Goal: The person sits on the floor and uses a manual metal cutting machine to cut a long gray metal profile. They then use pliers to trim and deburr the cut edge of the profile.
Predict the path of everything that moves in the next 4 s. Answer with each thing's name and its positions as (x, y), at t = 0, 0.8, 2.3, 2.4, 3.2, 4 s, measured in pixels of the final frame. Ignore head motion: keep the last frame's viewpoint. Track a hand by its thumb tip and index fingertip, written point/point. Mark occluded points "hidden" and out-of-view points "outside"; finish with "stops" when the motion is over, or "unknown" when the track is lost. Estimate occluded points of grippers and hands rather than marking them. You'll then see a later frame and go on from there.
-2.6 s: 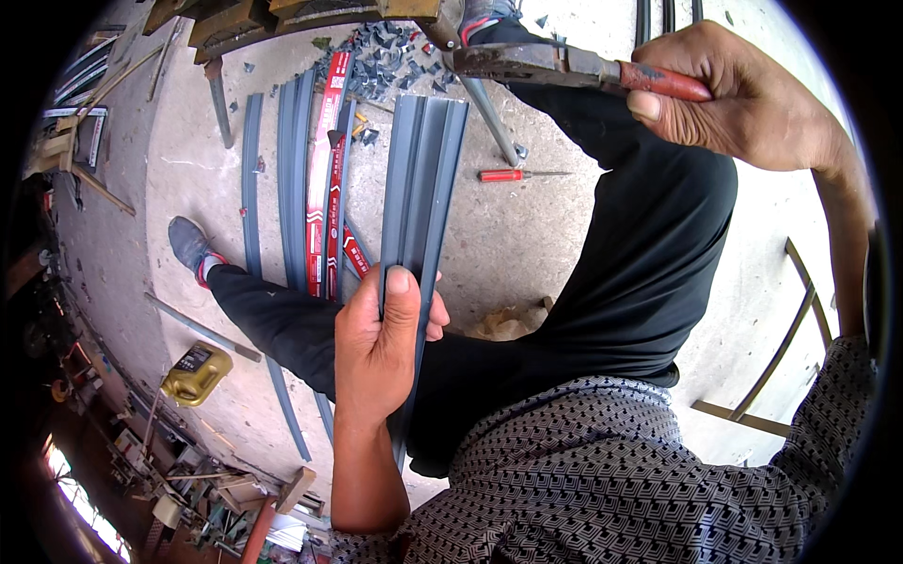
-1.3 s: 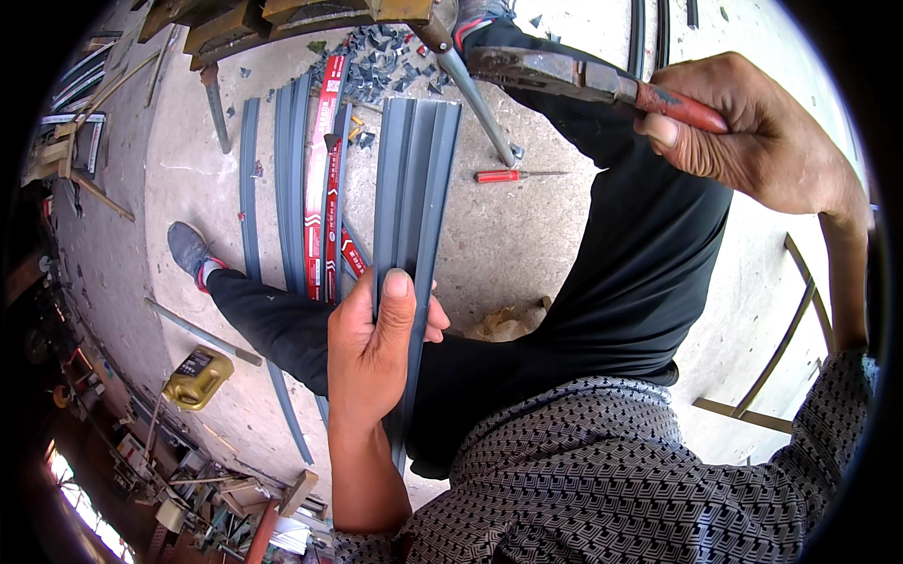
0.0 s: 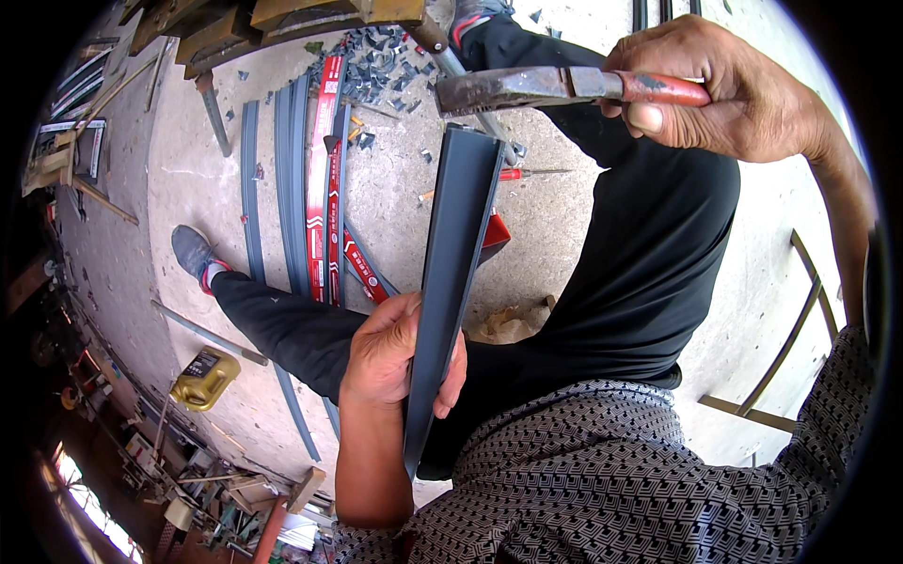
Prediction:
long gray metal profile with red film: (446, 282) (424, 260) (429, 254) (429, 253) (428, 243) (422, 230)
red-handled pliers: (576, 86) (587, 57) (577, 164) (578, 166) (549, 211) (542, 210)
left hand: (411, 303)/(450, 345) (413, 296)/(442, 312) (437, 298)/(417, 308) (438, 298)/(417, 307) (455, 286)/(404, 265) (456, 228)/(402, 210)
right hand: (638, 148)/(633, 115) (645, 125)/(633, 103) (609, 224)/(636, 225) (609, 225)/(637, 226) (591, 255)/(588, 223) (592, 248)/(611, 229)

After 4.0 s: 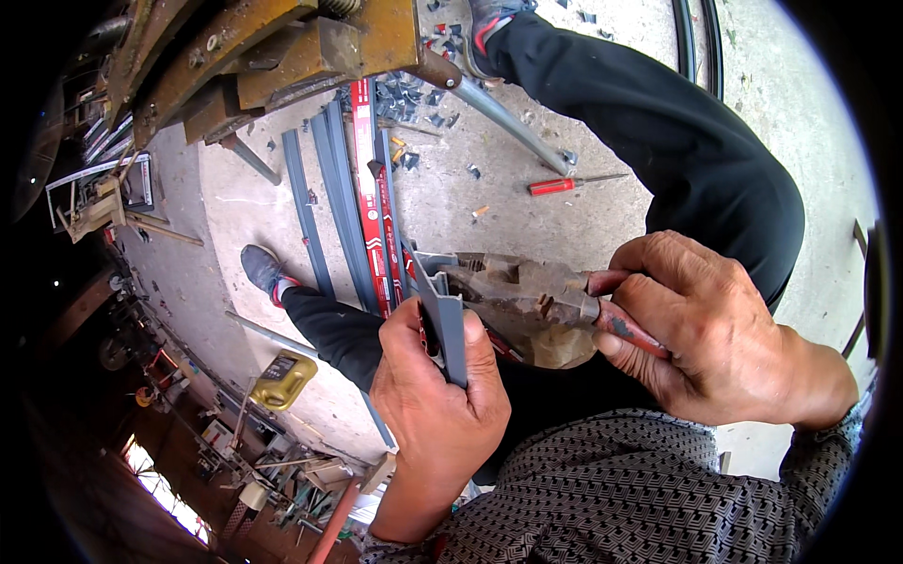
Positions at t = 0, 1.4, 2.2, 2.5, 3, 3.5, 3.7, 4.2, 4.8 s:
long gray metal profile with red film: (446, 321) (427, 319) (427, 316) (403, 328) (396, 377) (411, 383) (414, 391) (415, 394) (407, 369)
red-handled pliers: (562, 299) (543, 269) (536, 245) (541, 247) (530, 219) (539, 215) (520, 217) (531, 227) (542, 239)
left hand: (477, 319)/(427, 300) (455, 319)/(417, 297) (449, 317)/(421, 295) (424, 320)/(427, 303) (361, 320)/(408, 303) (390, 339)/(425, 324) (388, 347)/(428, 331) (396, 353)/(424, 332) (438, 385)/(402, 367)
right hand: (608, 341)/(632, 319) (604, 294)/(605, 272) (587, 281)/(584, 255) (575, 320)/(599, 293) (539, 258)/(553, 248) (546, 253)/(550, 231) (511, 265)/(516, 243) (404, 319)/(403, 316) (375, 276)/(386, 278)

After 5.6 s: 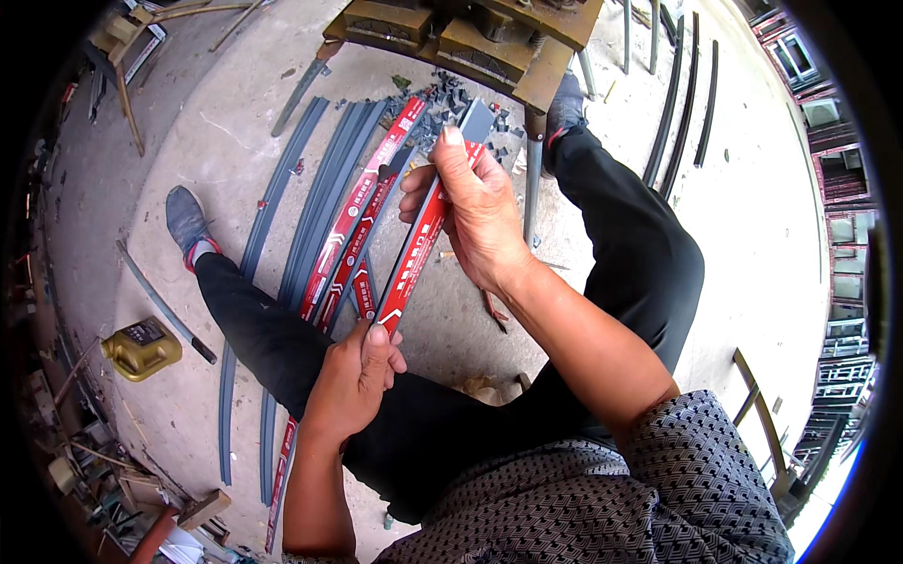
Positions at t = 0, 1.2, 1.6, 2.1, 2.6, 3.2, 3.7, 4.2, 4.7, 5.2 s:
long gray metal profile with red film: (406, 275) (421, 248) (416, 236) (419, 231) (424, 237) (439, 237) (448, 238) (445, 237) (440, 230) (438, 227)
left hand: (381, 326)/(395, 343) (357, 354)/(385, 383) (351, 349)/(381, 384) (359, 348)/(383, 387) (376, 355)/(391, 388) (394, 366)/(411, 399) (410, 369)/(425, 404) (405, 371)/(419, 403) (393, 359)/(405, 402) (391, 361)/(404, 397)
right hand: (450, 133)/(429, 161) (476, 93)/(473, 118) (461, 87)/(456, 108) (456, 91)/(451, 103) (460, 84)/(458, 109) (458, 94)/(452, 108) (451, 92)/(454, 107) stops

